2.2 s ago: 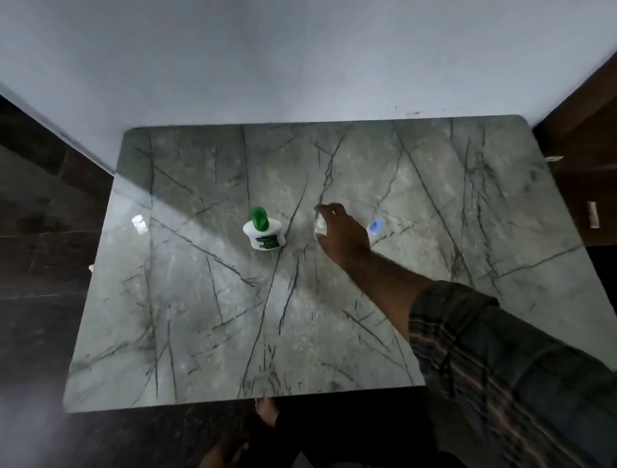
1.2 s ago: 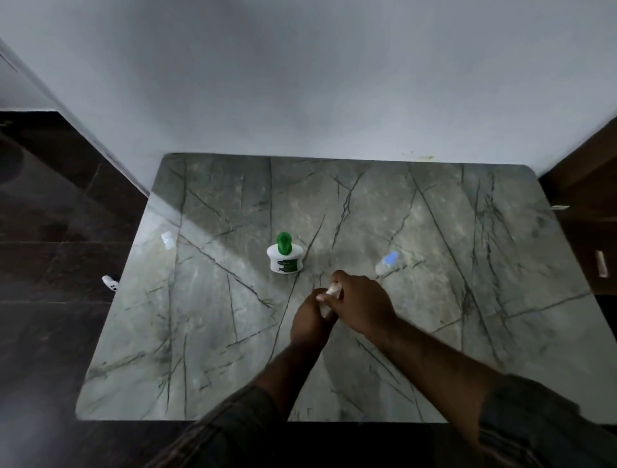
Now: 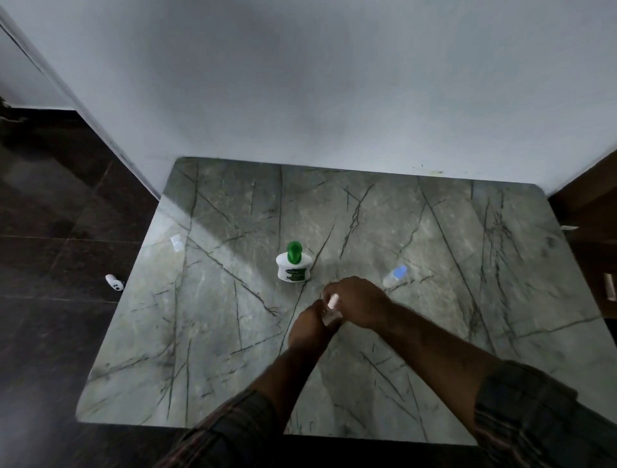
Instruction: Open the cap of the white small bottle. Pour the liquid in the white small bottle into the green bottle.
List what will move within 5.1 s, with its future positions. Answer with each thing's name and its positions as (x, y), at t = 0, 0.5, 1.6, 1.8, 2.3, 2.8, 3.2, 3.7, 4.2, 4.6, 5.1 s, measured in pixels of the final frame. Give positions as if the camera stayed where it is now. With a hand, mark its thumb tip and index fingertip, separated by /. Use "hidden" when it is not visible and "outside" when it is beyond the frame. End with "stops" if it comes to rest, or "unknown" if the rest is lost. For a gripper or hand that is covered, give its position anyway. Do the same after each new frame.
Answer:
small clear plastic bottle: (330, 316) (324, 315) (298, 289) (296, 279) stops
white spray cap with tube: (334, 301) (405, 260) (375, 262) (369, 263) (369, 263) (369, 263) hidden hidden hidden hidden hidden
left hand: (344, 317)/(330, 306) (340, 318)/(327, 308) (316, 285)/(304, 291) (312, 272)/(303, 281) (308, 269)/(301, 279) (309, 266)/(303, 279) (312, 273)/(303, 279) (310, 275)/(288, 273) stops
right hand: (336, 308)/(328, 305) (405, 258)/(409, 255) (303, 244)/(304, 234) (294, 254)/(292, 240) (295, 252)/(293, 243) (293, 255)/(292, 245) (291, 258)/(294, 250) stops

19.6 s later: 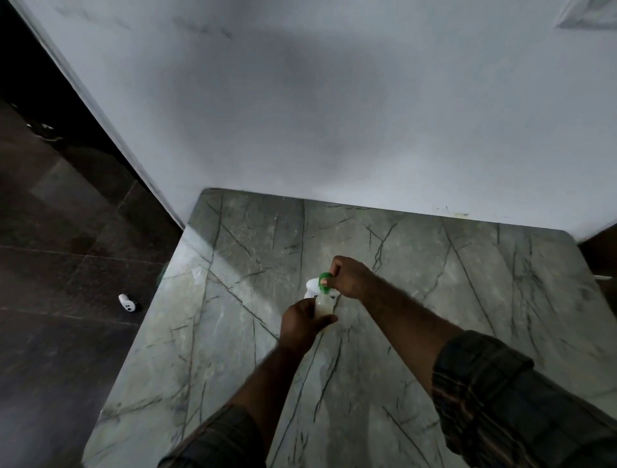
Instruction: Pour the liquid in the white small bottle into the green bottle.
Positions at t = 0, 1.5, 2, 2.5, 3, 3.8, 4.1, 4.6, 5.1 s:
right hand: (322, 280)/(333, 276) (322, 277)/(335, 273) (324, 277)/(336, 273) (325, 275)/(337, 273) (323, 276)/(337, 271) (325, 274)/(337, 271) (324, 273)/(339, 271) (346, 258)/(355, 274) (423, 385)/(428, 383)

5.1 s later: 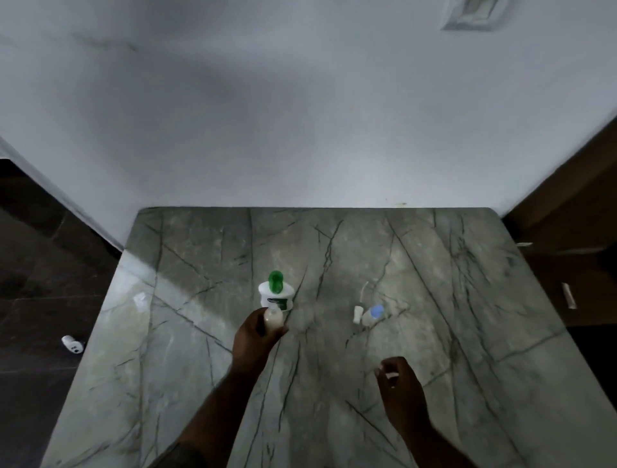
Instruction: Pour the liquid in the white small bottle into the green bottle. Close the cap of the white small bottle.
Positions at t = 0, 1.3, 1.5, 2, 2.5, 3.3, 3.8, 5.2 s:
small clear plastic bottle: (274, 318) (270, 329) (272, 331) (297, 325) (303, 329) (301, 328) (301, 323) (323, 298)
white spray cap with tube: (358, 314) (332, 333) (325, 343) (357, 312) (323, 312) (311, 305) (307, 308) (330, 283)
left hand: (288, 330)/(275, 313) (286, 339)/(271, 322) (288, 342)/(274, 323) (314, 339)/(299, 316) (318, 344)/(303, 323) (323, 338)/(306, 311) (319, 333)/(301, 305) (306, 346)/(286, 316)
right hand: (376, 371)/(381, 369) (333, 339)/(332, 322) (320, 349)/(321, 328) (340, 315)/(338, 310) (310, 317)/(305, 310) (293, 318)/(299, 292) (307, 317)/(297, 305) (316, 303)/(327, 288)

